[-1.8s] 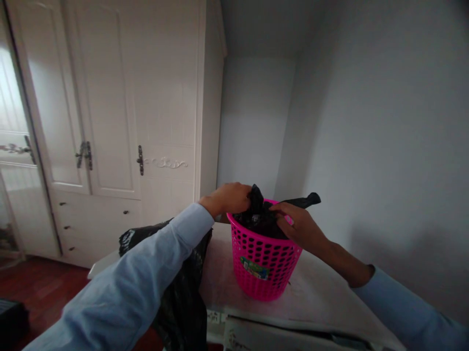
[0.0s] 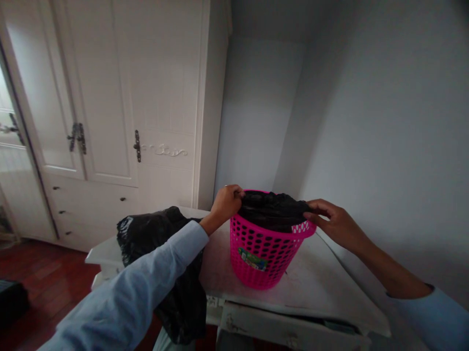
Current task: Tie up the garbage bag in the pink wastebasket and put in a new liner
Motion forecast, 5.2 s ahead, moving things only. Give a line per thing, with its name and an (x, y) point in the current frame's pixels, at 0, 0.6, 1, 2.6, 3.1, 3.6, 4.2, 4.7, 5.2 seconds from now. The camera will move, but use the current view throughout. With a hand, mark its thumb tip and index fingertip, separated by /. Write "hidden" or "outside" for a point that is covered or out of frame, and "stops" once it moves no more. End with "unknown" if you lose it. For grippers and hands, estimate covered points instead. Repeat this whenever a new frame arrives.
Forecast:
black garbage bag with trash inside: (273, 212) (273, 219) (274, 209) (287, 221) (291, 230) (299, 228) (268, 229) (272, 226) (270, 224)
left hand: (239, 196)/(245, 199) (254, 203)/(263, 206) (242, 195)/(245, 181) (258, 232)/(268, 218) (263, 236)/(264, 217) (269, 239)/(279, 215) (226, 272)/(225, 269) (236, 228)/(240, 211) (229, 210)/(222, 192)
right hand: (302, 212)/(303, 211) (283, 210)/(280, 205) (310, 200)/(309, 189) (333, 229)/(338, 224) unknown

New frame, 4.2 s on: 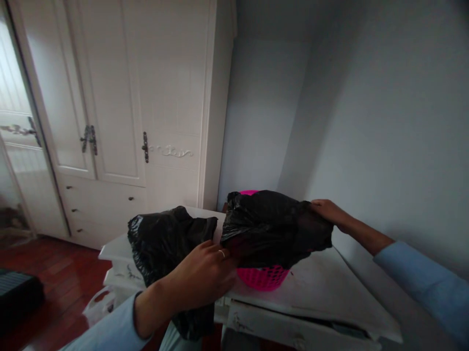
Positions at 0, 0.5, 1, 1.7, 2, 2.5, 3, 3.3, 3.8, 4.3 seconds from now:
black garbage bag with trash inside: (275, 229) (280, 227) (277, 225) (281, 227) (280, 241) (267, 245) (261, 245) (262, 243) (261, 242) (264, 248)
pink perforated wastebasket: (265, 258) (265, 258) (265, 258) (265, 258) (265, 258) (259, 272) (261, 271) stops
left hand: (234, 271)/(233, 268) (244, 228)/(248, 211) (236, 210)/(229, 193) (270, 254)/(289, 228) (244, 238)/(259, 236) (207, 220)/(223, 216) (215, 237)/(222, 205) (237, 285)/(246, 268) (228, 286)/(238, 262) (255, 276)/(260, 262)
right hand: (304, 204)/(307, 210) (328, 219)/(331, 202) (316, 250)/(316, 249) (326, 221)/(325, 201) (290, 212)/(288, 208) (315, 231)/(316, 234) (316, 217)/(312, 218) (279, 199)/(277, 196) unknown

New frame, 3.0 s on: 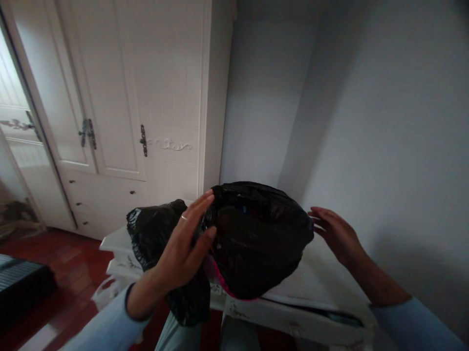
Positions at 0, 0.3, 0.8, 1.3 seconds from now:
left hand: (208, 230)/(215, 197) (231, 276)/(239, 260) (221, 276)/(230, 254) (247, 268)/(253, 254)
right hand: (314, 209)/(310, 210) (276, 192)/(275, 189) unknown

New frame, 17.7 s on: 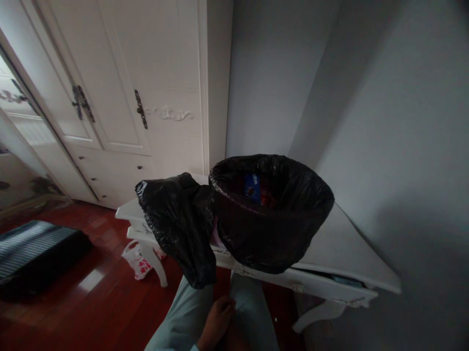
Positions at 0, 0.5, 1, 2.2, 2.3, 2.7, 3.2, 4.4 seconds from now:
black garbage bag with trash inside: (268, 210) (268, 210) (268, 210) (264, 190) (262, 191) (255, 188) (250, 191) (251, 194)
pink perforated wastebasket: (264, 229) (264, 229) (264, 229) (257, 229) (255, 230) (250, 230) (247, 234) (250, 236)
left hand: (235, 305)/(235, 309) (237, 305)/(236, 308) (237, 296)/(236, 306) (255, 270)/(258, 244) (257, 269)/(260, 243) (271, 266)/(277, 232) (274, 276)/(286, 247) (278, 283)/(286, 255)

